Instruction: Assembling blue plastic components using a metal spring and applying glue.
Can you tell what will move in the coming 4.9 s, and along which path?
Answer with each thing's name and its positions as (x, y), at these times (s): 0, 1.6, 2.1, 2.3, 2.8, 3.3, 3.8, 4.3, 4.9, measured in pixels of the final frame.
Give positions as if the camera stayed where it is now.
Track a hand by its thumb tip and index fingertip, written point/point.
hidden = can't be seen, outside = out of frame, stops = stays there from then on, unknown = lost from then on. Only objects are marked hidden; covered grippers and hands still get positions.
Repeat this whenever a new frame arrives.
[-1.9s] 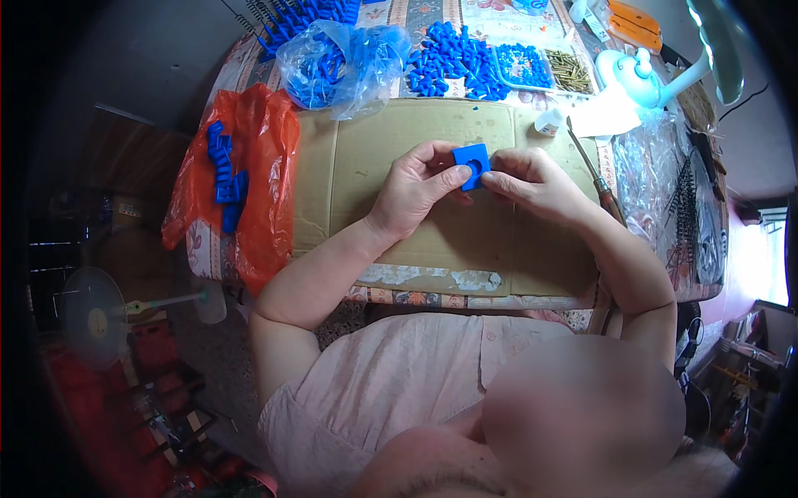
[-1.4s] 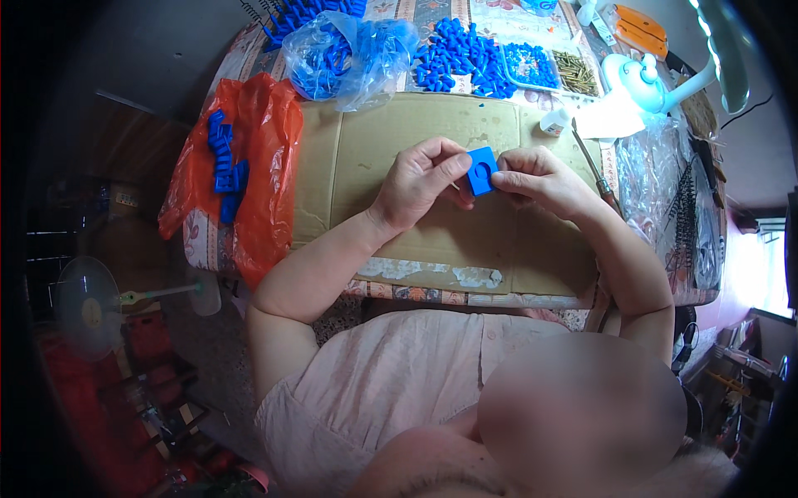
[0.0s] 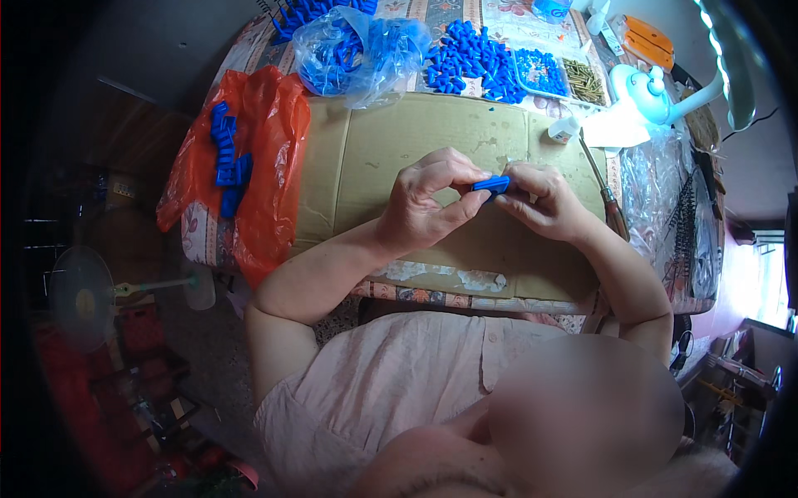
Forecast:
blue rectangular plastic component: (491, 186) (494, 197) (486, 175) (486, 178) (486, 180) (485, 172) (484, 166) (481, 163) (480, 179)
left hand: (482, 194)/(485, 182) (484, 210)/(500, 174) (486, 201)/(485, 164) (487, 204)/(485, 166) (490, 205)/(486, 166) (493, 193)/(481, 159) (489, 185)/(479, 153) (486, 182)/(478, 150) (470, 179)/(483, 157)
right hand: (500, 202)/(514, 197) (505, 206)/(498, 208) (500, 190)/(496, 168) (504, 195)/(495, 174) (504, 198)/(494, 174) (502, 187)/(496, 169) (498, 181)/(493, 163) (498, 177)/(491, 160) (576, 180)/(584, 177)

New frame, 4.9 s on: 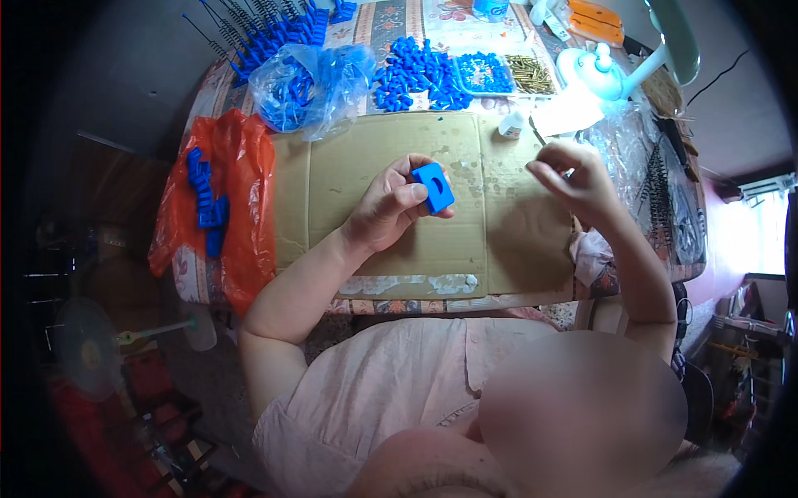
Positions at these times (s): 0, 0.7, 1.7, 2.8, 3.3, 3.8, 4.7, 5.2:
blue rectangular plastic component: (434, 188) (440, 182) (442, 186) (458, 240) (459, 247) (460, 250) (461, 255) (459, 257)
small white glue bottle: (512, 124) (512, 124) (512, 124) (505, 189) (500, 192) (497, 192) (490, 188) (483, 189)
left hand: (421, 190)/(436, 166) (432, 182)/(441, 164) (436, 192)/(442, 166) (456, 243)/(475, 229) (454, 246)/(475, 237) (455, 250)/(474, 241) (452, 257)/(473, 246) (457, 258)/(472, 254)
right hand: (532, 171)/(540, 167) (484, 198)/(488, 176) (510, 171)/(523, 166) (528, 191)/(497, 170) (528, 195)/(491, 172) (525, 193)/(490, 173) (511, 186)/(476, 169) (505, 184)/(477, 168)

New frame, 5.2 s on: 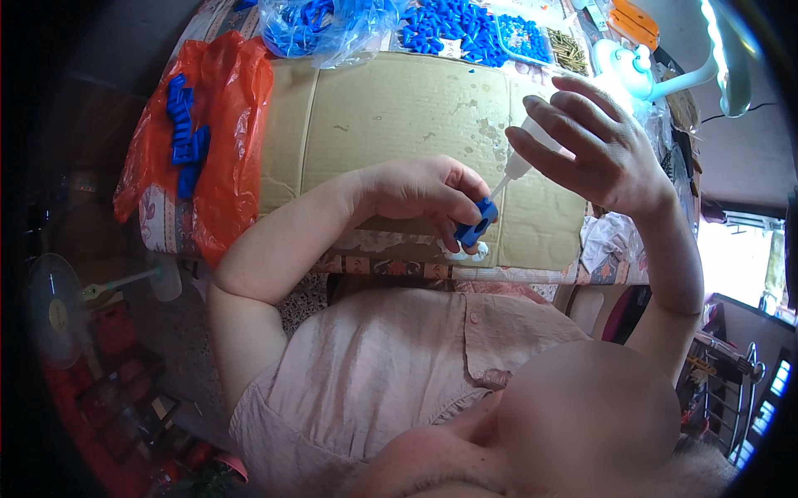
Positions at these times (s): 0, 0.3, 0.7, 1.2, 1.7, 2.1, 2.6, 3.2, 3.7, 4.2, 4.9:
blue rectangular plastic component: (476, 223) (478, 222) (478, 221) (479, 221) (480, 216) (481, 204) (470, 135) (445, 103) (448, 106) stops
small white glue bottle: (526, 153) (525, 152) (526, 152) (524, 151) (531, 142) (552, 139) (564, 158) (525, 175) (520, 171) stops
left hand: (475, 223)/(490, 221) (480, 220)/(491, 220) (481, 221)/(491, 219) (481, 220)/(492, 221) (478, 215)/(492, 215) (482, 209)/(494, 197) (466, 134)/(475, 114) (436, 106)/(440, 90) (444, 110)/(441, 92) stops
right hand: (546, 154)/(526, 129) (543, 150)/(525, 127) (539, 150)/(516, 133) (539, 147)/(515, 131) (550, 144)/(527, 119) (557, 141)/(547, 116) (559, 172)/(559, 142) (526, 193)/(520, 150) (521, 190)/(514, 147) stops

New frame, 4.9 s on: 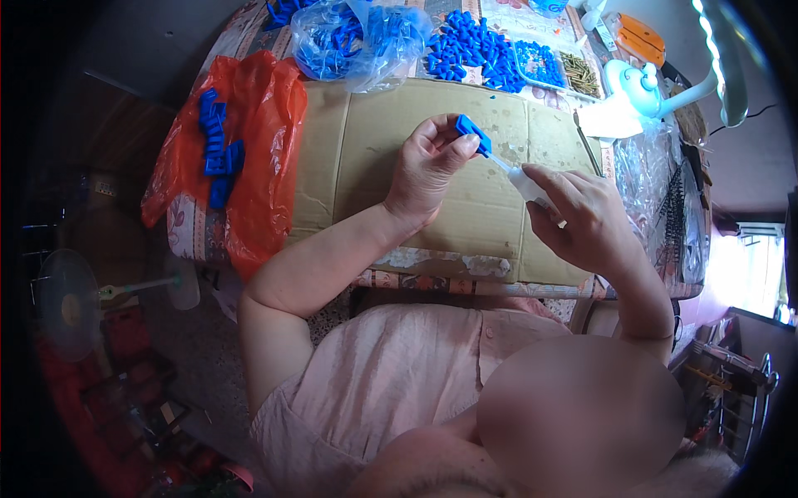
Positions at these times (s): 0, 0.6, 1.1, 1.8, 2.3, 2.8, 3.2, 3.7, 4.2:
small white glue bottle: (534, 189) (533, 189) (556, 193) (540, 195) (546, 195) (538, 193) (535, 193) (538, 194) (563, 187)
right hand: (538, 209)/(534, 171) (538, 209)/(531, 171) (557, 209)/(549, 169) (545, 214)/(538, 176) (550, 213)/(542, 175) (543, 213)/(536, 174) (541, 215)/(536, 176) (541, 212)/(535, 175) (563, 202)/(563, 162)

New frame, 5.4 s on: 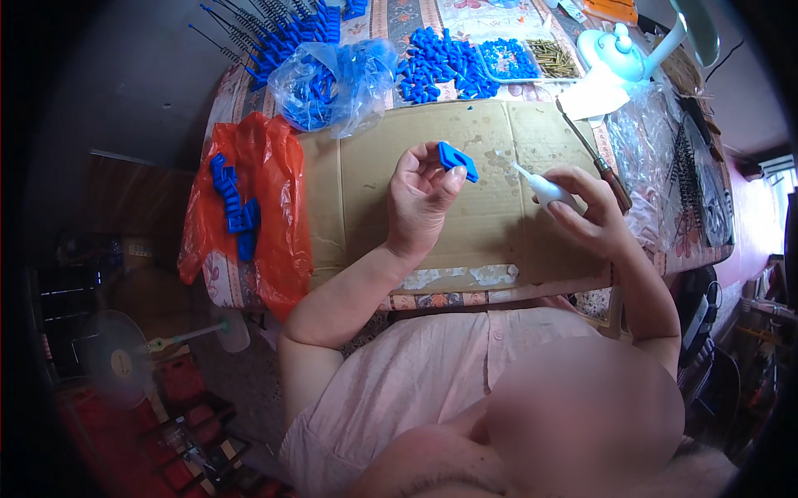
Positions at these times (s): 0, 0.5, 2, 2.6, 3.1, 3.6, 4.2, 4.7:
small white glue bottle: (552, 193) (541, 200) (516, 202) (519, 203) (553, 185) (541, 203) (537, 210) (527, 207)
right hand: (555, 206)/(547, 179) (542, 214)/(534, 181) (527, 221)/(519, 191) (533, 218)/(521, 189) (559, 202)/(547, 165) (550, 219)/(537, 188) (548, 224)/(535, 194) (537, 223)/(525, 191)

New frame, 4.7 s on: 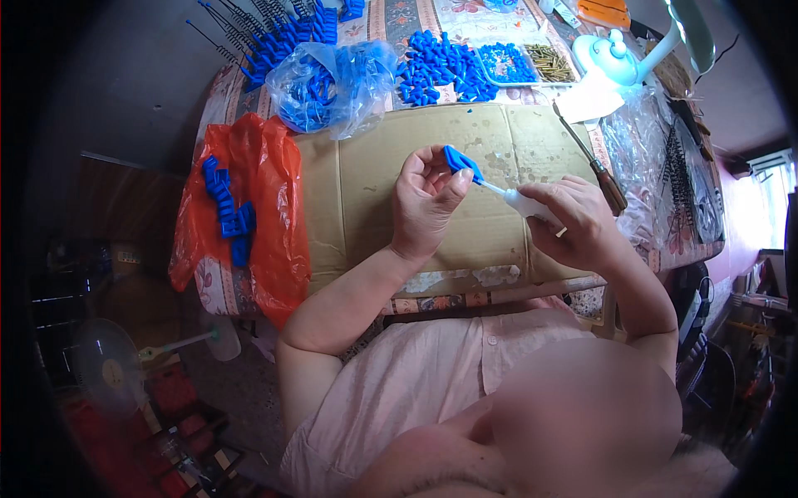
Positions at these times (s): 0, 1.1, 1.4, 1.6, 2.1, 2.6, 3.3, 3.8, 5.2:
blue rectangular plastic component: (464, 164) (462, 163) (462, 163) (460, 163) (464, 162) (478, 177) (488, 187) (494, 184) (491, 190)
small white glue bottle: (531, 207) (530, 205) (544, 202) (551, 197) (561, 167) (540, 130) stops
left hand: (468, 175)/(452, 151) (465, 172)/(451, 150) (461, 169)/(452, 151) (458, 169)/(451, 149) (454, 167)/(456, 144) (459, 182)/(475, 149) (478, 201)/(483, 160) (484, 199)/(495, 164) (477, 192)/(473, 182)
right hand: (538, 223)/(527, 192) (538, 224)/(526, 190) (550, 217)/(538, 184) (554, 213)/(544, 179) (564, 172)/(551, 138) (540, 144)/(541, 116) (547, 179)/(561, 167) (509, 195)/(510, 195) (500, 206)/(511, 209)

